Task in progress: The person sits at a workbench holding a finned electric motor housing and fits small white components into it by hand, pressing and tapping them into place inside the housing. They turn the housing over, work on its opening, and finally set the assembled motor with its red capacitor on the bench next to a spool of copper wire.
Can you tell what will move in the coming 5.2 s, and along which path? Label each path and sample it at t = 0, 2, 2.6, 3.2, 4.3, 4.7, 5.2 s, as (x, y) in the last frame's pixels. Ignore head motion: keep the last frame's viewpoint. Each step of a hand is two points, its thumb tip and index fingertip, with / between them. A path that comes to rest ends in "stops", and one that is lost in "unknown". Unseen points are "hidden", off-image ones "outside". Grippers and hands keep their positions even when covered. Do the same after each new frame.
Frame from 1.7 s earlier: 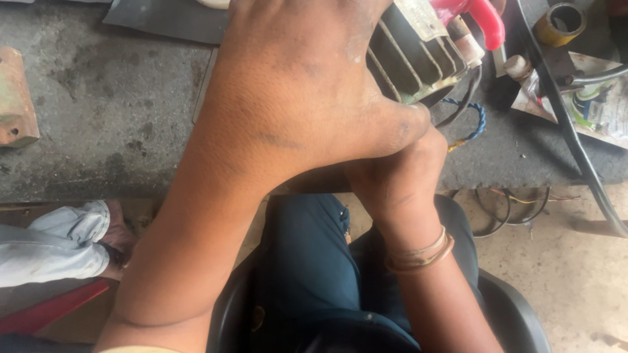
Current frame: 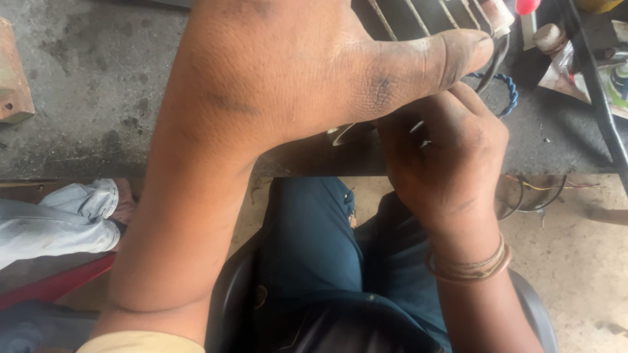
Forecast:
finned motor housing with red handle and capacitor: (407, 15) hidden (372, 108) (372, 108) (372, 108) (372, 108) (366, 104)
small white insulation strip: hidden (623, 79) (447, 299) (431, 316) (392, 302) (413, 172) hidden
right hand: (397, 112)/(402, 122) (627, 132)/outside (453, 301)/(471, 306) (433, 316)/(443, 296) (402, 308)/(411, 289) (416, 180)/(421, 177) (388, 109)/(391, 119)

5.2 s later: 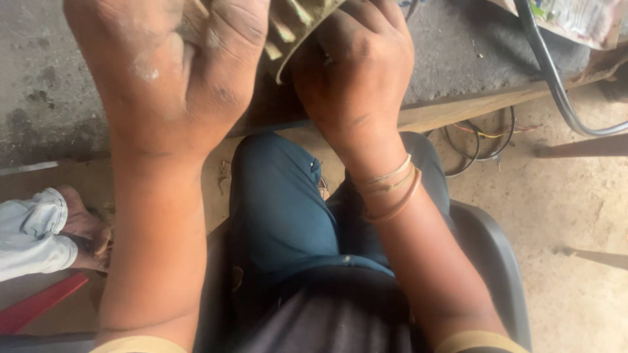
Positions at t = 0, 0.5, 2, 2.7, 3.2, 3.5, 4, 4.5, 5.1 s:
finned motor housing with red handle and capacitor: (285, 15) (287, 13) outside outside outside (146, 38) (310, 14) (307, 0) outside
left hand: (227, 2)/(223, 24) (236, 3)/(232, 22) outside outside (114, 80)/(72, 15) (137, 132)/(86, 69) (261, 129)/(208, 43) (270, 109)/(251, 78) (262, 41)/outside
right hand: (321, 38)/(324, 47) (326, 36)/(320, 33) (321, 35)/(323, 30) (339, 51)/(363, 51) (275, 37)/outside (256, 57)/outside (367, 7)/outside (373, 21)/outside outside

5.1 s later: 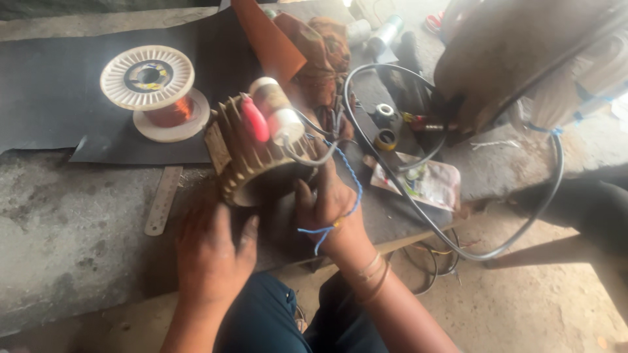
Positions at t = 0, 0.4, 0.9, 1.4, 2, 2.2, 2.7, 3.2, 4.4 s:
finned motor housing with red handle and capacitor: (263, 152) (261, 148) (259, 148) (260, 147) (260, 142) (262, 143) (264, 146) (249, 108) (268, 134)
left hand: (250, 219)/(219, 185) (215, 233)/(110, 207) (245, 235)/(165, 193) (258, 238)/(206, 183) (262, 241)/(217, 177) (261, 227)/(213, 179) (238, 145)/(227, 115) (205, 91)/(217, 91) (252, 289)/(238, 210)
right hand: (302, 185)/(323, 142) (300, 199)/(312, 158) (301, 194)/(333, 139) (300, 205)/(323, 147) (303, 200)/(300, 158) (301, 187)/(295, 162) (305, 158)/(296, 153) (295, 108)/(302, 118) (294, 182)/(301, 127)

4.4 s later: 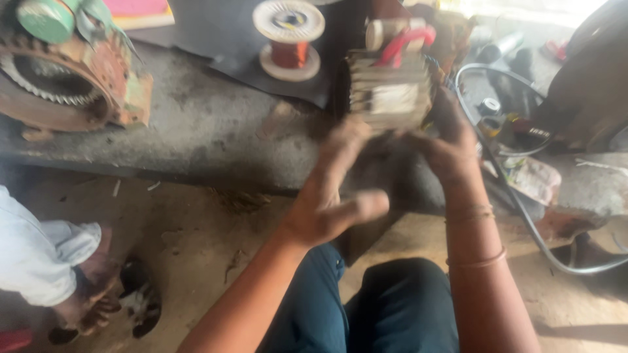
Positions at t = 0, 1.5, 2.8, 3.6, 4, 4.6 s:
finned motor housing with red handle and capacitor: (388, 90) (419, 132) (424, 117) (423, 117) (416, 120) (375, 124)
left hand: (364, 187)/(361, 129) (388, 169)/(378, 148) (384, 147)/(375, 128) (383, 152)/(371, 127) (374, 147)/(361, 126) (312, 108)/(325, 94)
right hand: (398, 137)/(418, 93) (482, 127)/(466, 138) (465, 138)/(460, 116) (460, 140)/(457, 116) (474, 142)/(462, 123) (442, 196)/(435, 167)

